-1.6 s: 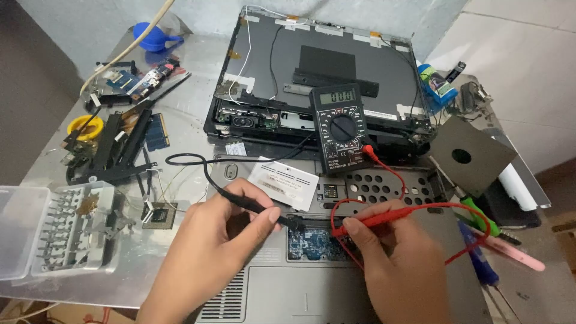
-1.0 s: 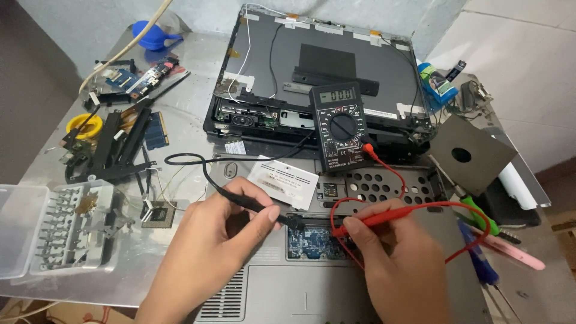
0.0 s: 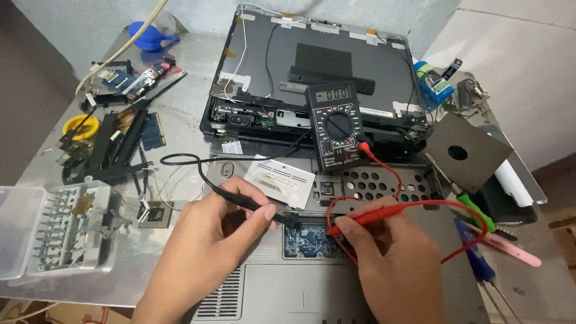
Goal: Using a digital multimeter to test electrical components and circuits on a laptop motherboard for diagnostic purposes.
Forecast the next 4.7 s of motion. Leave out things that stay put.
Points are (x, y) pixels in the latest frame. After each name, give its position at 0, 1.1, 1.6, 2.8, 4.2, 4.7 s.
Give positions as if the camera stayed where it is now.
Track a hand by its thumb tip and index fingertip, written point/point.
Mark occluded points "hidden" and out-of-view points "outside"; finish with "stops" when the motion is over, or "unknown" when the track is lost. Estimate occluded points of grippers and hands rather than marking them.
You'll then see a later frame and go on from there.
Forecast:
black test probe: (255, 206) (254, 207) (254, 207) (254, 207) (255, 207) (237, 214)
left hand: (269, 211)/(265, 215) (269, 211)/(264, 218) (269, 211)/(265, 216) (268, 212)/(264, 217) (269, 212)/(264, 219) (253, 213)/(245, 223)

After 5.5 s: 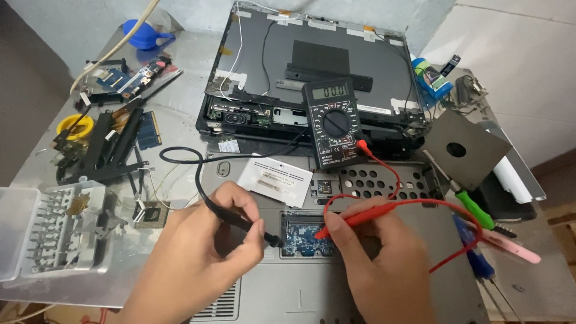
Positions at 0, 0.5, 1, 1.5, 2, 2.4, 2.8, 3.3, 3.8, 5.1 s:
red test probe: (356, 219) (345, 224) (335, 228) (335, 227) (334, 227) (335, 228) (334, 231) (332, 230) stops
right hand: (333, 215)/(339, 224) (318, 221)/(326, 231) (310, 228)/(321, 236) (312, 228)/(321, 234) (312, 229)/(320, 233) (310, 229)/(320, 232) (309, 236)/(314, 236) (310, 229)/(315, 233) (310, 229)/(317, 231) (311, 230)/(317, 229)

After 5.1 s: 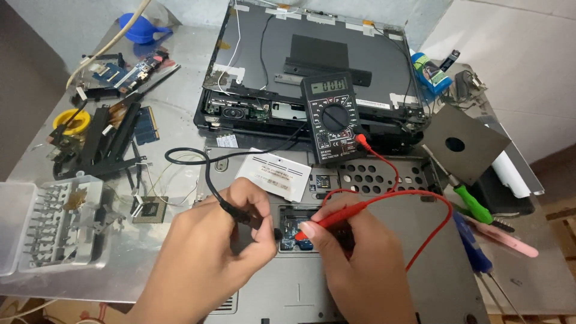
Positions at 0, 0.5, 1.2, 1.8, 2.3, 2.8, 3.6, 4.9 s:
red test probe: (331, 220) (341, 216) (366, 219) (355, 224) (358, 219) (355, 219) (354, 218) (363, 216)
left hand: (260, 229)/(260, 223) (266, 226)/(264, 221) (267, 229)/(264, 225) (266, 227)/(263, 226) (268, 226)/(264, 224) (275, 220)/(267, 224) stops
right hand: (310, 224)/(316, 223) (318, 215)/(324, 219) (340, 218)/(346, 226) (327, 224)/(334, 233) (332, 216)/(336, 222) (329, 217)/(334, 224) (327, 218)/(332, 226) (332, 216)/(335, 223)

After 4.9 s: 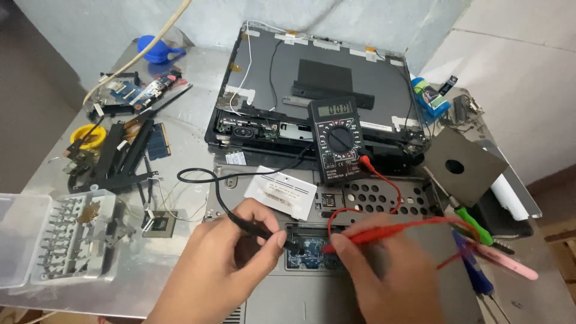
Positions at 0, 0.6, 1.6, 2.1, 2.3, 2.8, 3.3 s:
black test probe: (264, 233) (266, 230) (268, 229) (267, 230) (268, 229) (269, 227) (273, 226)
red test probe: (366, 237) (368, 154) hidden hidden hidden (369, 167) (393, 239)
left hand: (281, 237)/(274, 243) (282, 236)/(278, 238) (283, 233)/(280, 237) (282, 235)/(279, 240) (282, 236)/(279, 239) (284, 235)/(281, 239) (290, 232)/(282, 234)
right hand: (336, 236)/(339, 243) (339, 140)/(340, 129) (345, 140)/(344, 131) (381, 143)/(342, 131) (340, 138)/(347, 140) (348, 150)/(363, 143) (427, 239)/(407, 241)

